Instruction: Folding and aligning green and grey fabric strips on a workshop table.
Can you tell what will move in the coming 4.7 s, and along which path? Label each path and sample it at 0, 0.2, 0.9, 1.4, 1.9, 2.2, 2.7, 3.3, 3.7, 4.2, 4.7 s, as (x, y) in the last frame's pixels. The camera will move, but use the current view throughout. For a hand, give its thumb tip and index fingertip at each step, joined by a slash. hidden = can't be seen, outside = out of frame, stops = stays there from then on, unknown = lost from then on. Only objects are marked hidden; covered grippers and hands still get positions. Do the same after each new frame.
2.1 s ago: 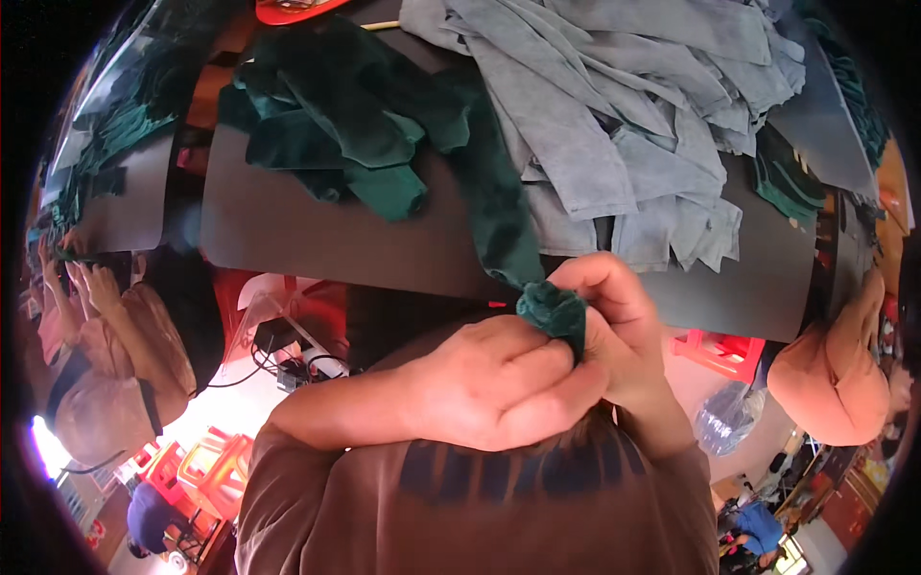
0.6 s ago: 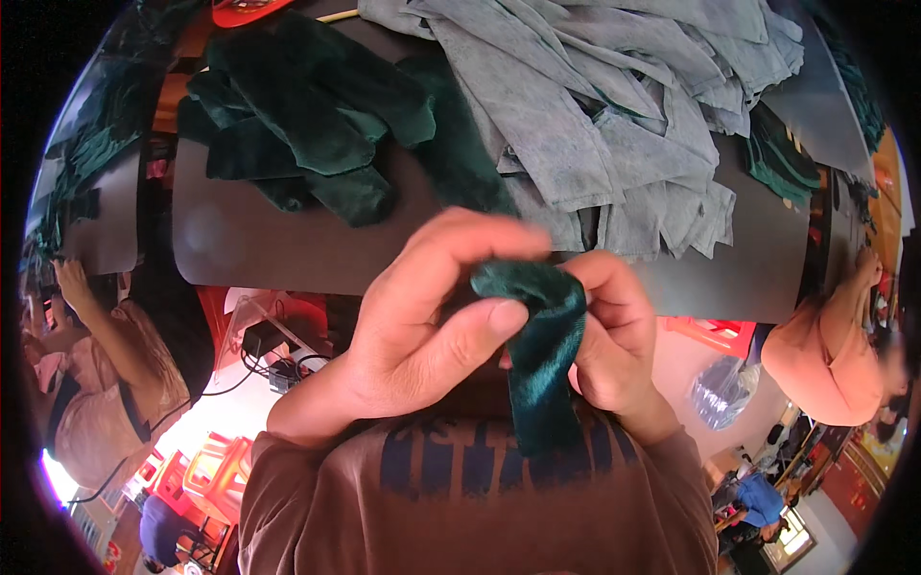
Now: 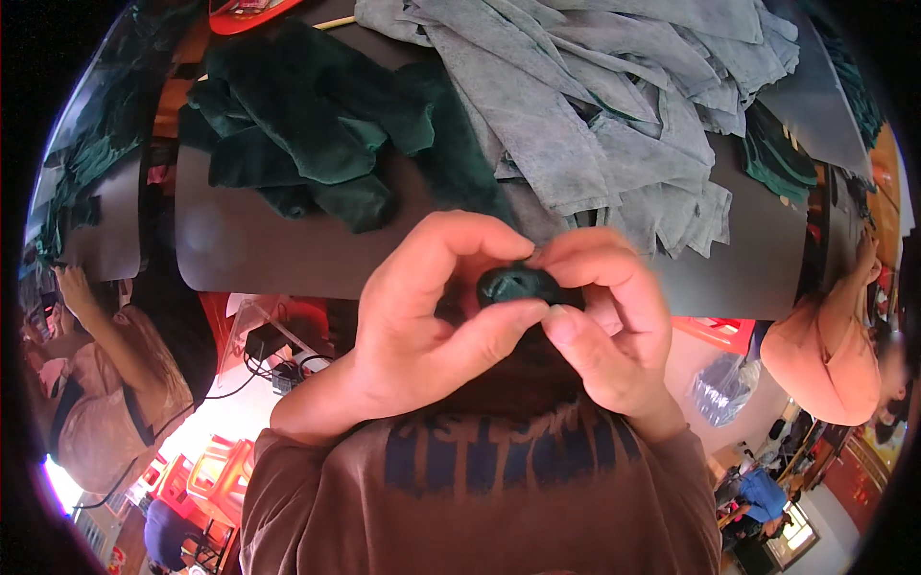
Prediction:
dark green velvet strip: (521, 286) (534, 289) (540, 265) (527, 282) (534, 295) (539, 301) (521, 308) (525, 314) (510, 308) (257, 120) (257, 120)
left hand: (520, 308)/(511, 245) (513, 321)/(511, 236) (510, 282)/(501, 274) (497, 277)/(492, 270) (492, 285)/(500, 258) (486, 295)/(509, 284) (472, 282)/(480, 271) (504, 336)/(507, 276) (479, 310)/(479, 266) (208, 100)/(165, 58) (269, 187)/(243, 127)
right hand: (557, 319)/(558, 280) (559, 305)/(559, 282) (537, 296)/(561, 274) (559, 291)/(567, 262) (530, 317)/(545, 288) (530, 324)/(549, 293) (526, 331)/(536, 296) (520, 330)/(528, 301) (515, 336)/(502, 310) (502, 325)/(492, 303) (844, 525)/(687, 555)

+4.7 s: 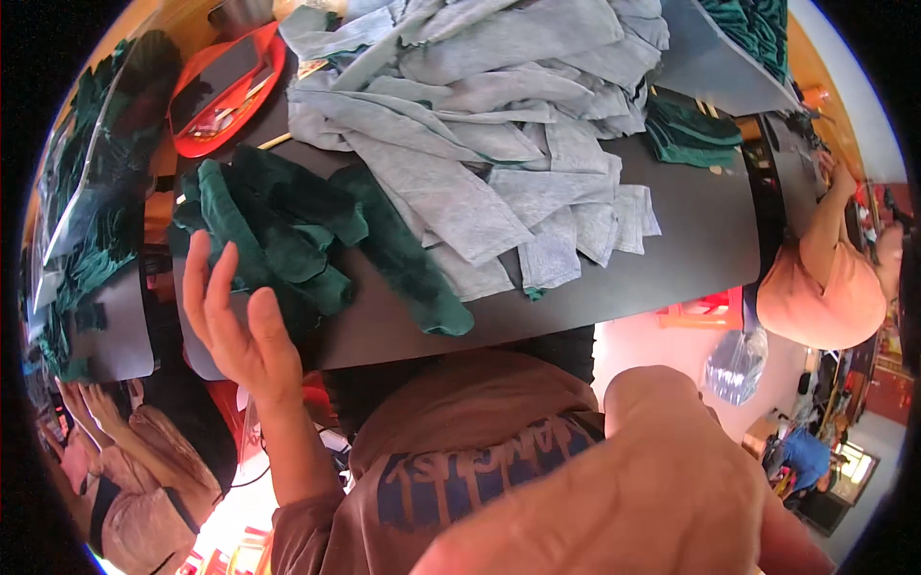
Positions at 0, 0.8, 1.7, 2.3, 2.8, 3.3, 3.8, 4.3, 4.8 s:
dark green velvet strip: (403, 252) (403, 252) (403, 252) (375, 235) (391, 256) stops
grey fabric strip: (439, 194) (439, 194) (439, 194) (455, 159) (449, 175) stops
two-sided grey and green fabric strip: (468, 273) (468, 273) (468, 273) (468, 273) (468, 273) (490, 231) (614, 368) (595, 410) (554, 416)
left hand: (260, 288)/(231, 244) (253, 286)/(244, 261) (328, 331)/(324, 323) (420, 315)/(416, 286) (416, 322)/(423, 303) (429, 313)/(436, 299) (430, 299)/(435, 287) (498, 399)/(497, 373) (529, 412)/(540, 367)
right hand: (803, 453)/(568, 493) (724, 490)/(513, 567) (489, 296)/(488, 258) (567, 214)/(567, 193) (479, 292)/(490, 218) (559, 284)/(546, 232) (635, 346)/(642, 324) (664, 424)/(629, 425) (579, 411)/(575, 365)

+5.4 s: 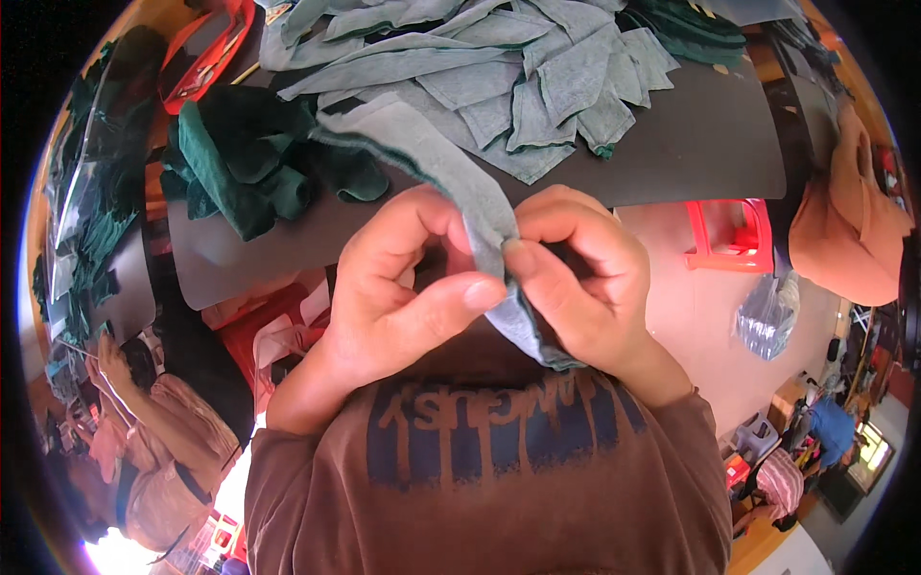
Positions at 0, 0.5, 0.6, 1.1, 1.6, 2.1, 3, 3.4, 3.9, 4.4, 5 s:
two-sided grey and green fabric strip: (482, 223) (464, 229) (462, 229) (467, 202) (479, 158) (460, 175) (473, 207) (426, 235) (435, 248) (407, 277) (420, 265)
left hand: (492, 271)/(471, 250) (441, 260)/(430, 257) (436, 263)/(423, 249) (456, 269)/(458, 234) (473, 285)/(462, 178) (499, 302)/(484, 205) (462, 304)/(496, 235) (406, 219)/(448, 154) (437, 289)/(485, 254) (444, 310)/(469, 269) (429, 253)/(434, 231)
right hand: (506, 265)/(515, 251) (513, 240)/(507, 255) (509, 241)/(504, 254) (487, 231)/(500, 226) (482, 215)/(490, 205) (493, 220)/(506, 138) (489, 205)/(420, 173) (438, 249)/(417, 167) (445, 276)/(420, 156) (474, 269)/(448, 214) (464, 268)/(469, 250)

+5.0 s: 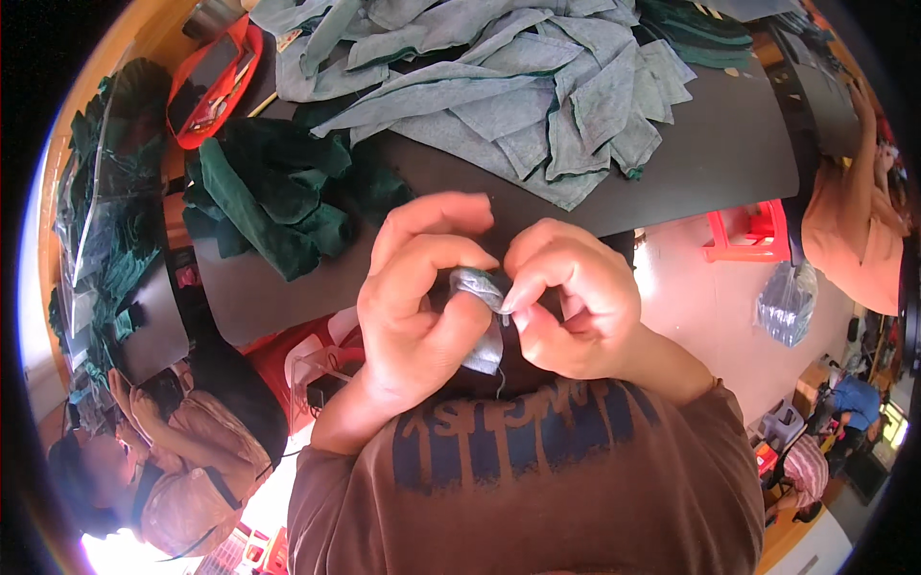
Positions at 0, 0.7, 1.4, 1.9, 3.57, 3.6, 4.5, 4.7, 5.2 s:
two-sided grey and green fabric strip: (479, 306) (472, 291) (513, 302) (517, 292) (551, 271) (559, 271) (508, 243) (515, 252) (499, 266)
left hand: (480, 288)/(487, 270) (477, 286)/(482, 258) (493, 344)/(445, 245) (439, 267)/(466, 264) (480, 285)/(510, 262) (483, 287)/(513, 262) (512, 350)/(541, 284) (511, 360)/(539, 278) (470, 369)/(523, 272)
right hand: (516, 301)/(522, 287) (513, 296)/(507, 259) (508, 280)/(517, 250) (529, 271)/(519, 261) (612, 209)/(549, 197) (648, 206)/(555, 185) (513, 286)/(426, 256) (593, 218)/(471, 181) (495, 259)/(414, 254)

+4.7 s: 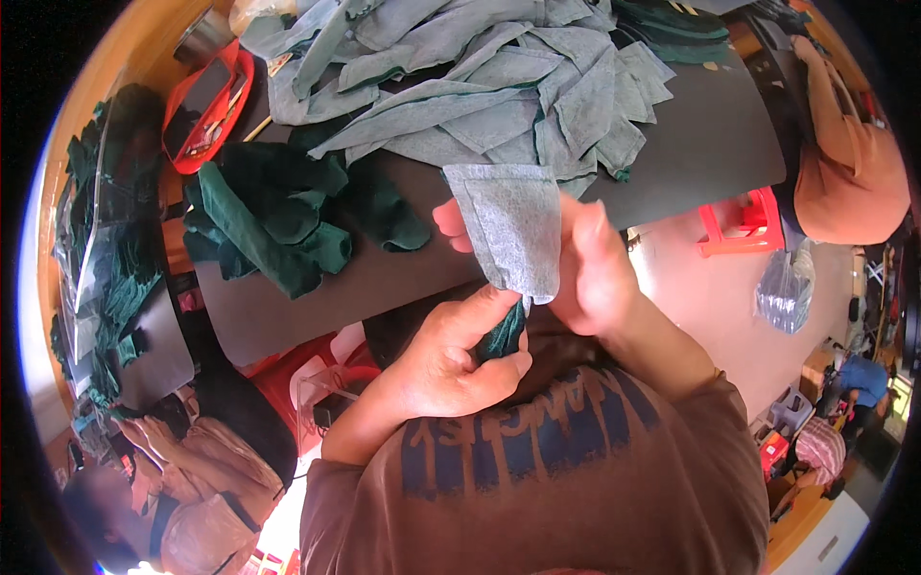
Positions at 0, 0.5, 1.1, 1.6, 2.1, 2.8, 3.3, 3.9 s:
two-sided grey and green fabric strip: (511, 259) (497, 272) (495, 292) (497, 337) (485, 308) (477, 292) (520, 289) (529, 316)
left hand: (514, 364)/(536, 283) (476, 373)/(521, 278) (482, 318)/(511, 292) (498, 359)/(518, 323) (470, 312)/(477, 285) (462, 285)/(458, 271) (525, 358)/(533, 333) (481, 299)/(485, 282)
right hand: (582, 219)/(465, 193) (492, 264)/(415, 266) (533, 347)/(467, 228) (516, 318)/(508, 295) (515, 312)/(519, 292) (503, 313)/(496, 273) (513, 283)/(541, 255) (514, 303)/(503, 274)

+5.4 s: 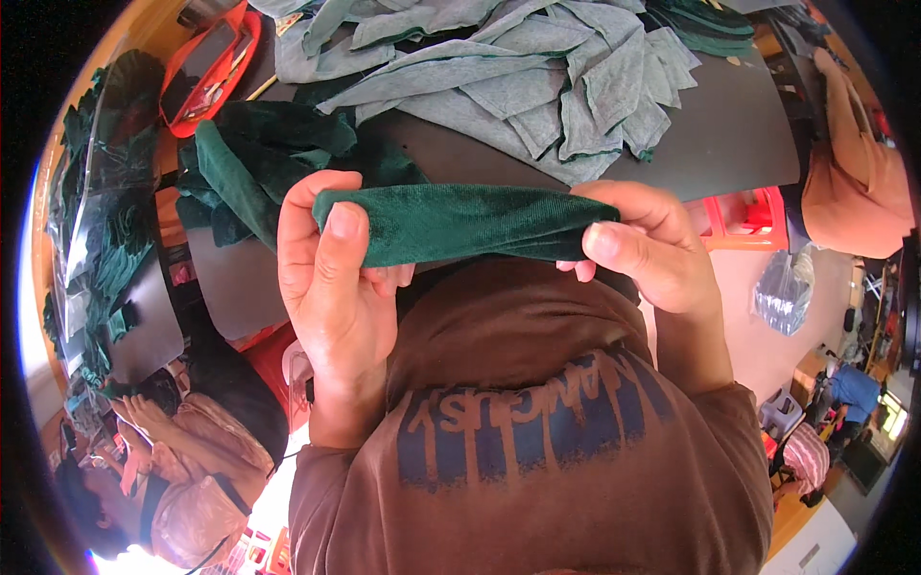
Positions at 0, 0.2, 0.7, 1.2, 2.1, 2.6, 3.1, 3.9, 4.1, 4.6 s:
two-sided grey and green fabric strip: (463, 223) (509, 210) (569, 221) (582, 194) (540, 171) (561, 234) (555, 292) (600, 295) (573, 262) (527, 248)
left hand: (339, 214)/(346, 178) (402, 256)/(376, 195) (490, 286)/(487, 250) (511, 277)/(532, 230) (492, 285)/(508, 182) (502, 334)/(525, 242) (531, 416)/(559, 277) (546, 350)/(577, 243) (545, 339)/(573, 241) (616, 336)/(560, 170)
right hand: (588, 237)/(558, 220) (642, 187)/(600, 122) (639, 175)/(521, 125) (620, 182)/(491, 135) (527, 244)/(518, 192) (517, 300)/(511, 278) (486, 337)/(446, 293) (499, 318)/(482, 302) (507, 306)/(484, 274) (515, 282)/(503, 262)

